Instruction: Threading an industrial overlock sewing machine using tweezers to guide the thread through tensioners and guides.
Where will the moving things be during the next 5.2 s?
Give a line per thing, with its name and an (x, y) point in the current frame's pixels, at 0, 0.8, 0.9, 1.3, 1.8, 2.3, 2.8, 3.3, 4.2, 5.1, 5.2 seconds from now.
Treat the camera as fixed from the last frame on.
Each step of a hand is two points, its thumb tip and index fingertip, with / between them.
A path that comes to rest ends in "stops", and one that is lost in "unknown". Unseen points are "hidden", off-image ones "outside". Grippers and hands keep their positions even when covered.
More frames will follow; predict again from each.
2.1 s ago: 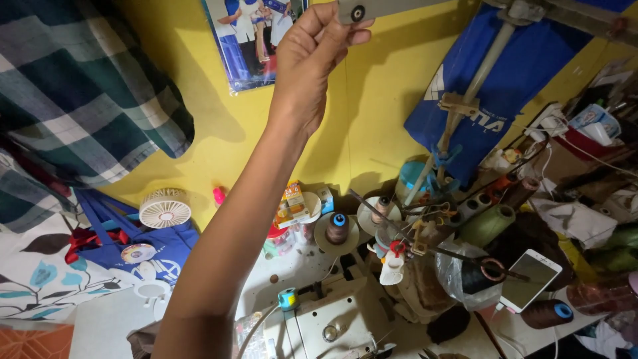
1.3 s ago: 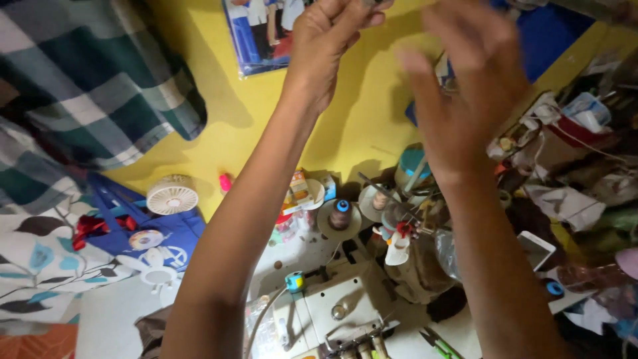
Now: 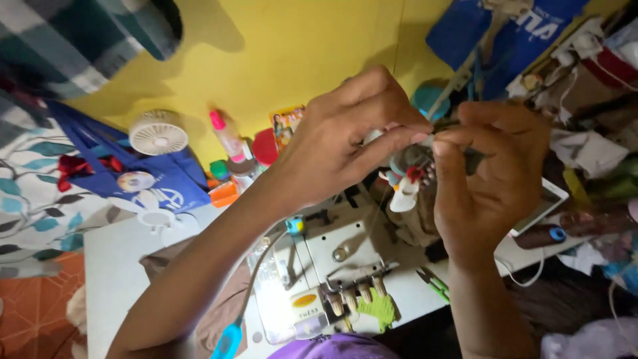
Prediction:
thin brown sewing thread: (433, 135) (362, 69) (363, 71) (359, 69) (358, 66) (357, 69) (357, 68) (357, 66) (353, 144) (349, 154) (349, 154)
left hand: (423, 141)/(427, 128) (344, 117)/(368, 116) (337, 125)/(368, 117) (338, 121)/(367, 118) (360, 107)/(368, 113) (346, 117)/(370, 117) (349, 121)/(370, 118) (365, 117)/(370, 120) (372, 113)/(369, 117) (365, 110)/(365, 115) (367, 110)/(366, 116)
right hand: (445, 138)/(446, 135) (391, 261)/(389, 255) (386, 259)/(384, 253) (378, 263)/(376, 259) (372, 263)/(372, 260) (372, 266)/(370, 263) (359, 264)/(357, 261) (346, 215)/(342, 206) (360, 159)/(359, 148) (356, 162)/(352, 155) (356, 164)/(351, 155)

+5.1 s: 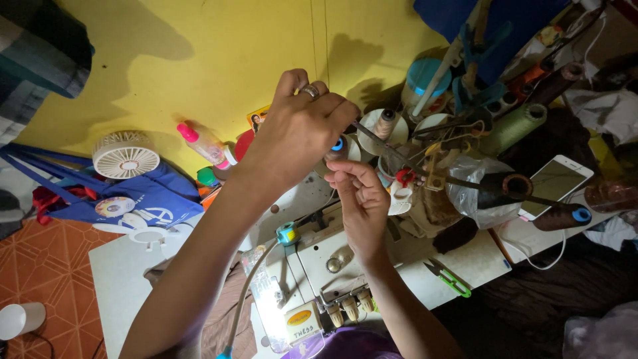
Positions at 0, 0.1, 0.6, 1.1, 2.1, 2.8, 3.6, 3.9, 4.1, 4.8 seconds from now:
thin brown sewing thread: (327, 166) (327, 166) (337, 153) (345, 137) (344, 142) (346, 146) (348, 141) (351, 138) (352, 144) (331, 284)
left hand: (340, 113)/(340, 120) (341, 113)/(341, 121) (346, 117)/(339, 128) (347, 122)/(339, 128) (314, 117)/(330, 123) (327, 113)/(335, 124) (345, 110)/(338, 126) (339, 110)/(338, 124) (340, 122)/(365, 108) (327, 290)/(325, 288)
right hand: (338, 173)/(332, 164) (338, 174)/(332, 165) (340, 163)/(338, 151) (346, 140)/(356, 124) (353, 149)/(347, 145) (350, 152)/(344, 150) (348, 143)/(355, 124) (354, 138)/(353, 129) (350, 147)/(349, 142) (345, 280)/(344, 276)

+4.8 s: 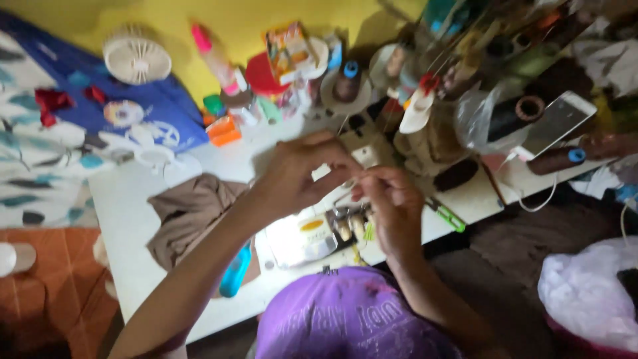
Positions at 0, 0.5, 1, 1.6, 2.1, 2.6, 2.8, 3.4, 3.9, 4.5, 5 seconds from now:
metal tweezers: hidden hidden hidden hidden hidden hidden hidden hidden hidden (408, 243) (399, 255)
thin brown sewing thread: (357, 177) (371, 223) (370, 231) (364, 224) (349, 214) (347, 243) (344, 256) (342, 264) (334, 260) (332, 254) (329, 250)
left hand: (357, 175)/(355, 172) (345, 209)/(339, 209) (344, 208)/(344, 204) (340, 209)/(339, 208) (333, 214)/(337, 215) (332, 308)/(348, 297) (326, 275)/(333, 265) (342, 287)/(346, 283) (332, 287)/(334, 286) (328, 280)/(331, 278) (333, 267)/(338, 263)
right hand: (368, 180)/(366, 178) (391, 242)/(391, 241) (388, 252)/(388, 248) (373, 244)/(373, 235) (348, 218)/(348, 217) (354, 254)/(348, 259) (349, 262)/(346, 267) (344, 286)/(346, 283) (381, 206)/(385, 205) (425, 237)/(430, 238) (383, 252)/(382, 250)

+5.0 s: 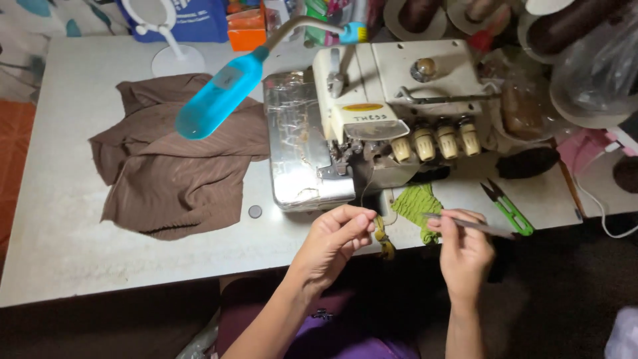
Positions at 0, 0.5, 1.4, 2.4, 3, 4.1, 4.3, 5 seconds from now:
metal tweezers: (469, 224) (439, 243) (440, 248) (441, 254) (442, 253) (444, 259) stops
thin brown sewing thread: (365, 189) (362, 194) (361, 194) (368, 204) (369, 205) (371, 204) (373, 203) (376, 201)
left hand: (366, 216)/(372, 214) (364, 224)/(368, 221) (367, 225)/(371, 222) (370, 227)/(374, 222) (371, 228)/(376, 226) (372, 228)/(377, 224) stops
right hand: (441, 217)/(439, 214) (428, 236)/(425, 233) (425, 239)/(423, 237) (425, 244)/(427, 243) (429, 245)/(428, 245) (429, 248)/(432, 247) stops

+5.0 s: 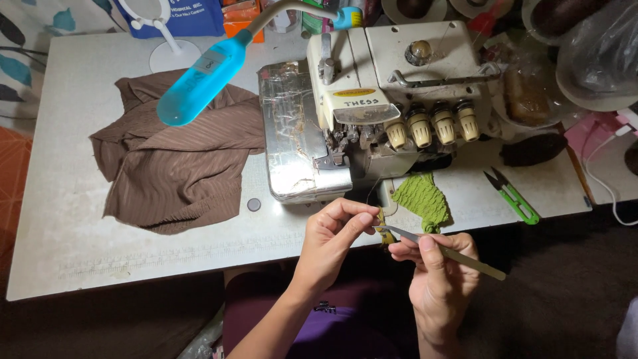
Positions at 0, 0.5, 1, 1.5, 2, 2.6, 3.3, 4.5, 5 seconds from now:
metal tweezers: (443, 250) (462, 205) (486, 148) (486, 127) (490, 130) (480, 132) (482, 129) (482, 125) (485, 122)
blue gooseneck lamp: (204, 78) (204, 78) (204, 78) (298, 44) (412, 28) stops
thin brown sewing thread: (371, 192) (389, 212) (402, 112) (407, 92) (417, 93) (405, 99) stops
left hand: (370, 217)/(376, 213) (330, 223)/(348, 208) (252, 235)/(244, 217) (247, 138)/outside (383, 181)/outside (190, 213)/(202, 122) (191, 208)/(208, 136) (185, 208)/(205, 144) (186, 207)/(206, 144)
right hand: (428, 238)/(430, 239) (552, 217)/(560, 213) (471, 131)/(482, 149) (468, 110)/(472, 120) (463, 110)/(468, 117) (458, 112)/(464, 125) (459, 110)/(463, 121) (460, 107)/(463, 113) (463, 103)/(467, 109)

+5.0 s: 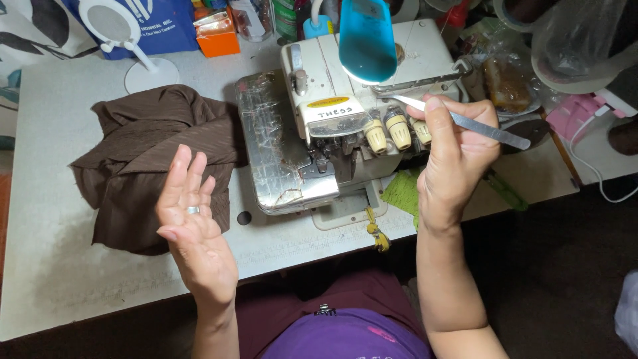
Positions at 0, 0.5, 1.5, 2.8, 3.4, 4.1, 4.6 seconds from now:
metal tweezers: (458, 119) (458, 118) (458, 118) (458, 125) (455, 135) (467, 230) (449, 150)
thin brown sewing thread: (380, 97) (379, 99) (381, 98) (378, 107) (375, 113) (382, 156) (398, 149)
left hand: (163, 234)/(181, 166) (164, 236)/(183, 168) (169, 231)/(186, 169) (167, 230)/(182, 170) (164, 229)/(179, 172) (388, 174)/(397, 165) (403, 170)/(406, 172)
right hand: (435, 102)/(439, 107) (433, 100)/(439, 108) (434, 100)/(439, 108) (431, 109)/(436, 114) (429, 116)/(438, 125) (442, 211)/(462, 224) (417, 127)/(422, 133)

